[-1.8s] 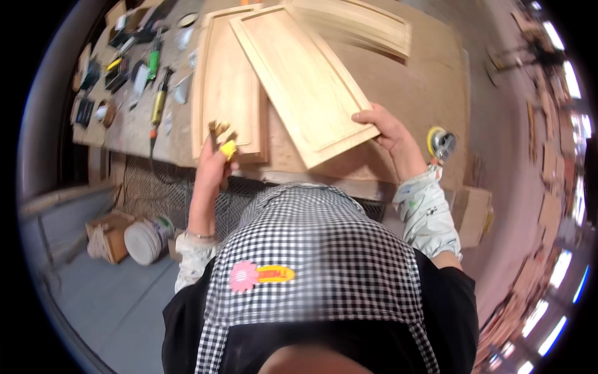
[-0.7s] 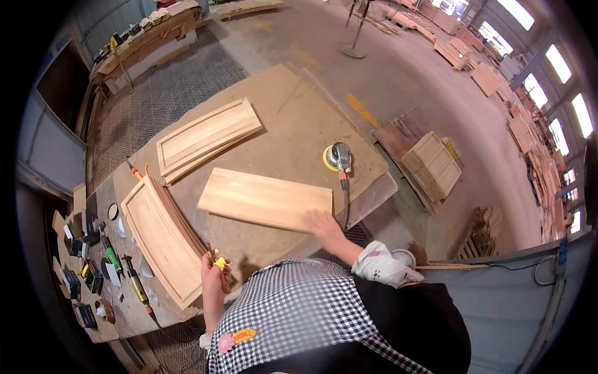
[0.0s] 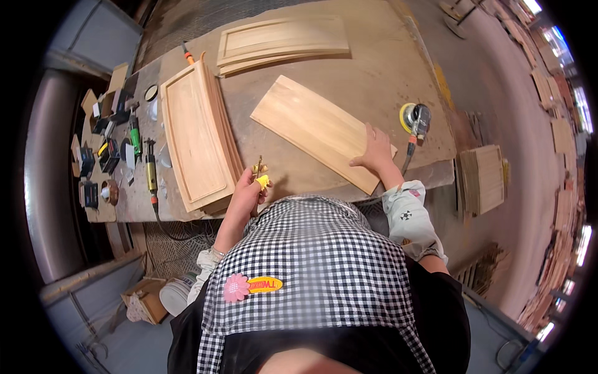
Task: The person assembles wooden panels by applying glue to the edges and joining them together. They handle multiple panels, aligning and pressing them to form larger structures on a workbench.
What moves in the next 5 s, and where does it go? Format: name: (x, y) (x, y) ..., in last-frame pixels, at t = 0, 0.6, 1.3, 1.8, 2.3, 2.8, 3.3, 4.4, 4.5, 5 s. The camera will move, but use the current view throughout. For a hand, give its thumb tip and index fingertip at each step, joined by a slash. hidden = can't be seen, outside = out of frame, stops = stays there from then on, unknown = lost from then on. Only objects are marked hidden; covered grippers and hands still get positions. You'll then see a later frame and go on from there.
light wooden framed door panel: (320, 131) (300, 129) (271, 37) stops
light wooden framed door panel: (196, 136) (196, 136) (196, 136) (220, 120) (222, 148) (206, 190) stops
small wooden-handled scraper knife: (259, 168) (252, 174) (216, 186) (237, 181) (179, 217) (185, 220) (187, 209) hidden hidden hidden
left hand: (263, 180)/(266, 169) (260, 177)/(260, 170) (222, 192)/(220, 183) (245, 191)/(237, 179) (189, 224)/(179, 219) (193, 230)/(186, 222) (193, 216)/(188, 209) (181, 218)/(182, 214) (179, 216)/(181, 211) (187, 215)/(178, 204)
right hand: (353, 164)/(371, 127) (349, 151)/(346, 144) (310, 50)/(305, 36) (263, 115)/(266, 119) (279, 121)/(289, 125) (256, 140)/(275, 130) stops

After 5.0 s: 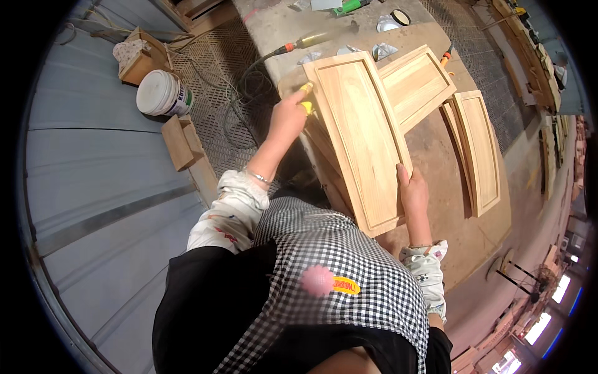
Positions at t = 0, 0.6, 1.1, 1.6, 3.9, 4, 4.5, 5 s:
light wooden framed door panel: (360, 140) (360, 141) (361, 141) (413, 151) (482, 147) (482, 154) stops
small wooden-handled scraper knife: hidden hidden hidden (305, 115) (271, 129) (261, 124) (302, 133) (300, 118)
left hand: (299, 104)/(307, 87) (296, 102)/(305, 91) (302, 108)/(317, 98) (302, 122)/(309, 111) (288, 143)/(273, 129) (277, 135)/(264, 123) (294, 147)/(303, 140) (295, 123)/(298, 106)
right hand: (400, 167)/(407, 176) (399, 167)/(407, 177) (400, 167)/(407, 176) (398, 208)/(388, 216) (479, 214)/(483, 209) (471, 203)/(476, 197) (418, 189)/(422, 181) outside

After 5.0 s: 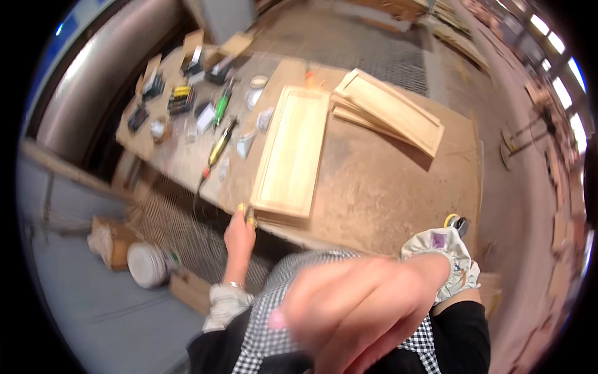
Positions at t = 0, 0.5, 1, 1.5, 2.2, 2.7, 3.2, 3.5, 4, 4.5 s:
light wooden framed door panel: (292, 150) (292, 150) (314, 151) (334, 131) (300, 185) (298, 191) (282, 190) stops
small wooden-handled scraper knife: (249, 214) (240, 194) (286, 218) (227, 217) (221, 217) (280, 205) (341, 181) hidden hidden hidden
left hand: (248, 220)/(241, 207) (246, 199)/(241, 190) (292, 225)/(286, 211) (232, 222)/(230, 213) (225, 226)/(229, 218) (269, 218)/(272, 208) (327, 190)/(335, 183) (336, 174)/(342, 171) (341, 178)/(346, 179) (312, 173)/(309, 174)
right hand: outside/(325, 367) outside (330, 206)/(322, 191) (396, 155)/(394, 170) (373, 189)/(359, 191) (363, 209)/(359, 207) (337, 208)/(340, 205) stops

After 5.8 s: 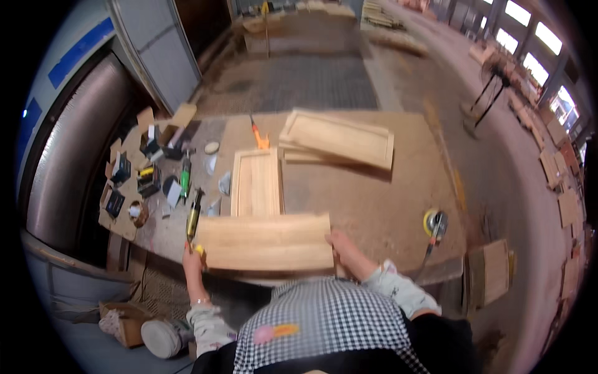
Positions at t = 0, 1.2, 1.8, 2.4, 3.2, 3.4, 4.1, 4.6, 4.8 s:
light wooden framed door panel: (266, 242) (266, 243) (263, 244) (273, 245) (263, 213) (268, 215) (266, 224) (278, 235) (294, 233)
small wooden-handled scraper knife: (193, 248) (209, 236) (302, 212) (243, 226) (177, 238) (178, 243) (176, 247) (183, 242) (193, 238)
left hand: (198, 252)/(194, 244) (218, 245)/(210, 231) (285, 223)/(288, 222) (228, 224)/(234, 213) (186, 238)/(189, 235) (187, 243)/(190, 238) (182, 245)/(186, 243) (189, 244)/(192, 245) (203, 239)/(197, 235)
right hand: (326, 237)/(321, 240) (315, 235)/(310, 229) (311, 238)/(312, 235) (313, 238)/(312, 237) (332, 192)/(334, 185) (331, 195)/(333, 187) (331, 204)/(333, 195) (341, 207)/(342, 201) (363, 208)/(362, 204)

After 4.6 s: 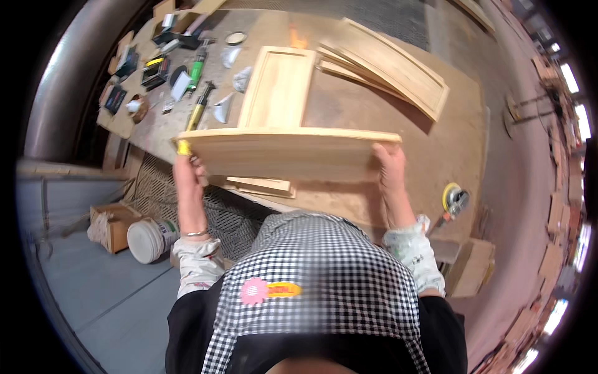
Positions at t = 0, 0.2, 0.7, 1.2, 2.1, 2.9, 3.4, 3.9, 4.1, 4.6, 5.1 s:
light wooden framed door panel: (292, 154) (309, 155) (310, 145) (304, 126) (253, 122) (220, 89) (201, 92) (198, 91) (198, 91) (198, 92) (215, 96)
small wooden-handled scraper knife: (177, 145) (190, 141) (199, 136) (188, 128) stops
left hand: (185, 146)/(188, 148) (202, 143)/(197, 136) (196, 144)/(195, 135) (157, 117)/(153, 111) (143, 111)/(143, 110) (185, 61)/(184, 47) (204, 73)/(213, 58) (209, 76)/(217, 56) (210, 76)/(219, 57) (215, 77)/(222, 57) (138, 107)/(135, 102)
right hand: (374, 145)/(376, 137) (396, 154)/(395, 149) (399, 159)/(392, 153) (386, 160)/(386, 155) (321, 134)/(324, 137) (278, 75)/(292, 76) (237, 81)/(251, 82) (231, 82)/(245, 81) (231, 83)/(245, 81) (231, 84)/(246, 81) (255, 88)/(267, 85)

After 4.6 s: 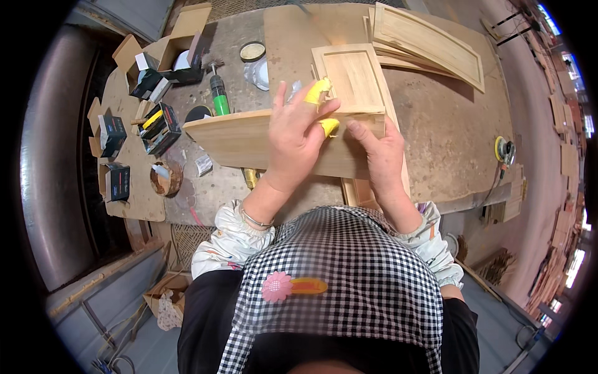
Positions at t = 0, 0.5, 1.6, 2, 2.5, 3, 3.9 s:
light wooden framed door panel: (290, 144) (291, 136) (283, 150) (278, 154) (278, 153) (278, 152) (281, 148)
small white glue bottle: (162, 172) (162, 172) (146, 171) (282, 171) (287, 164) (286, 162) (170, 157)
left hand: (314, 118)/(323, 88) (161, 182)/(152, 178) (153, 171)/(145, 168) (284, 176)/(278, 153) (290, 169)/(281, 147) (288, 166)/(281, 144) (179, 159)/(169, 148)
right hand: (350, 124)/(356, 112) (369, 119)/(372, 109) (350, 136)/(356, 123) (342, 148)/(347, 130) (340, 147)/(345, 131) (340, 146)/(346, 129) (361, 140)/(363, 130)

